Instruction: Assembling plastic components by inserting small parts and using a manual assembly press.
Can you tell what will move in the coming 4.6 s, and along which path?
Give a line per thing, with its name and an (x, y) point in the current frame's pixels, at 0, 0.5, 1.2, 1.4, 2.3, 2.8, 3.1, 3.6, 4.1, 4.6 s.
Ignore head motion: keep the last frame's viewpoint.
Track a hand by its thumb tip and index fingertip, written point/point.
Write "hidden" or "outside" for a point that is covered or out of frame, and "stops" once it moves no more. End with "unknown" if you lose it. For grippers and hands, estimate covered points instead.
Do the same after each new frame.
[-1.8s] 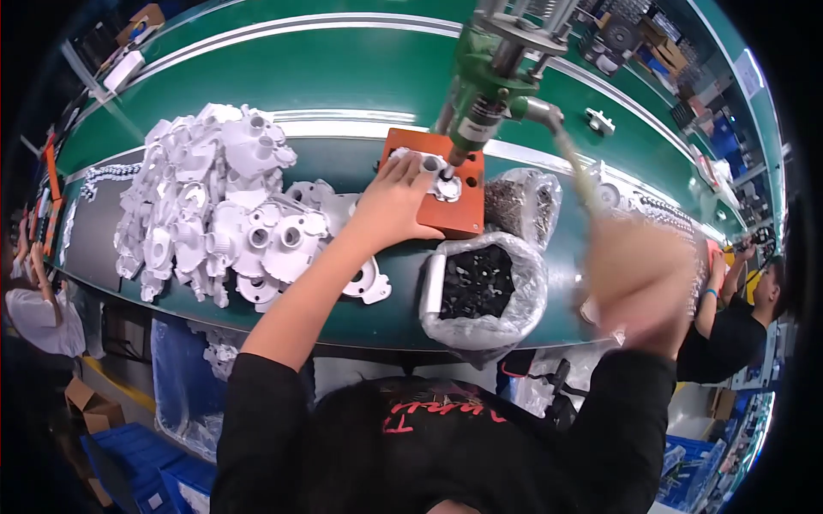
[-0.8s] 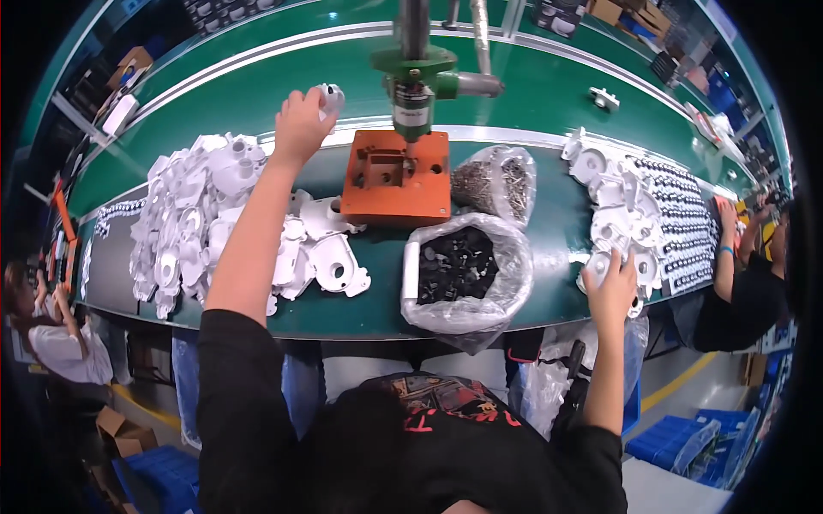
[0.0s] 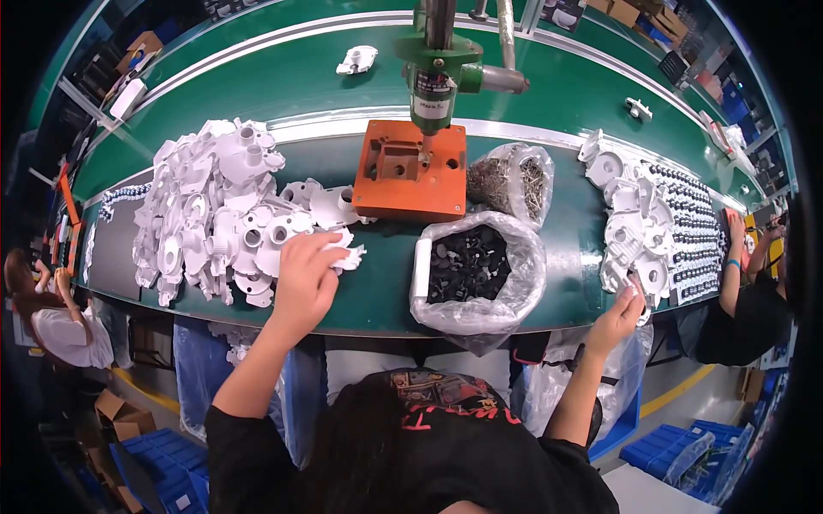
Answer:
white plastic housing half with socket: (337, 253) (415, 302) (413, 300) (423, 277) (412, 168) (411, 158) stops
white plastic housing half with prongs: (621, 272) (462, 293) (436, 306) (453, 281) (421, 178) (423, 170) stops
small black plastic cap: hidden hidden hidden hidden hidden (498, 248) (427, 158) stops
small metal pin: hidden hidden hidden hidden hidden hidden hidden hidden (529, 177) (437, 158)
left hand: (333, 272)/(346, 254) (406, 277)/(406, 273) (432, 315)/(419, 287) (425, 316)/(385, 277) (383, 185)/(389, 176) (409, 198)/(399, 175) (419, 217)/(406, 171) stops
right hand: (625, 287)/(626, 278) (492, 252)/(457, 267) (437, 277)/(417, 285) (460, 258)/(437, 255) (493, 266)/(496, 250) (501, 251)/(503, 246) (437, 152)/(440, 150) (491, 154)/(501, 145) (529, 185)/(531, 180) (447, 161)/(453, 152)

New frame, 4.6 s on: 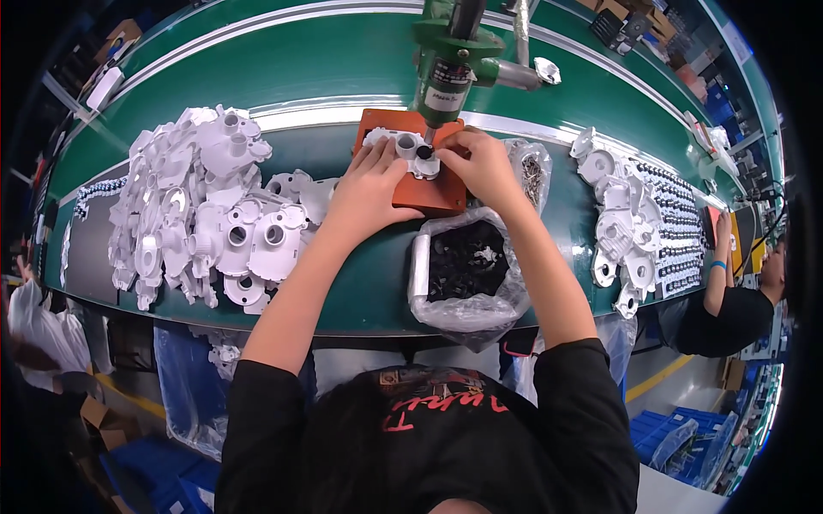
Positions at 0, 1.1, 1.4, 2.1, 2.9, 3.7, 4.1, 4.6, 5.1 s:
metal press lever: (522, 32) (536, 27) (538, 143) (525, 28) stops
white plastic housing half with socket: (409, 148) (395, 146) (363, 148) (359, 99) (420, 77) stops
white plastic housing half with prongs: (424, 167) (414, 167) (386, 167) (360, 115) (414, 82) stops
white plastic housing half with socket: (320, 198) (320, 198) (320, 198) (320, 198) (325, 188) (432, 203) (451, 187) (414, 145) (412, 149)
white plastic housing half with prongs: hidden hidden hidden (600, 170) (619, 168) (444, 202) (462, 182) (423, 154) (424, 165)
left hand: (414, 212)/(400, 165) (421, 211)/(413, 164) (407, 216)/(396, 160) (366, 112)/(341, 106) (313, 189)/(311, 164) (420, 187)/(434, 170) (442, 210)/(433, 198) (395, 162)/(399, 154) (405, 176)/(401, 164)
right hand: (446, 154)/(450, 145) outside (521, 314)/(505, 290) (586, 117)/(599, 99) (639, 170)/(634, 152) (460, 189)/(448, 156) (477, 203)/(496, 163) (481, 265)/(487, 258) (453, 157)/(447, 151)

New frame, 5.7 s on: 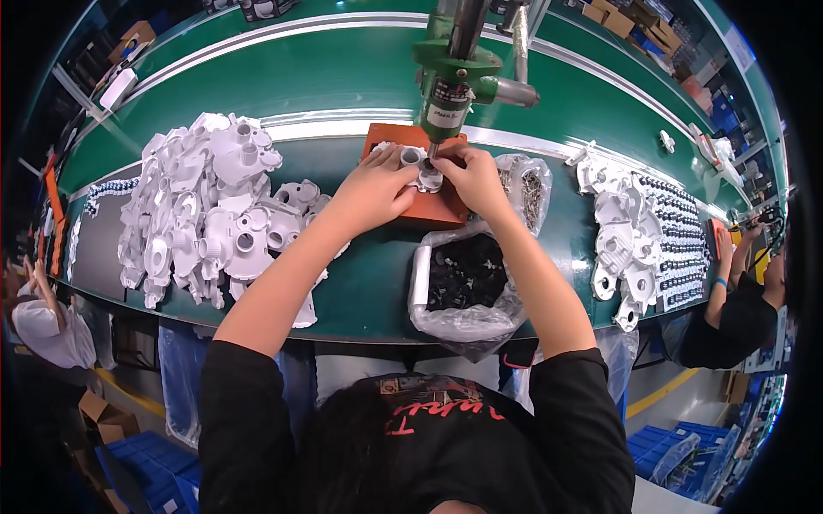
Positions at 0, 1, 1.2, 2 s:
small metal pin: hidden hidden (525, 189) (432, 158)
right hand: (436, 162)/(438, 157) (537, 188)/(541, 175) (526, 198)/(528, 191) (436, 156)/(439, 147)

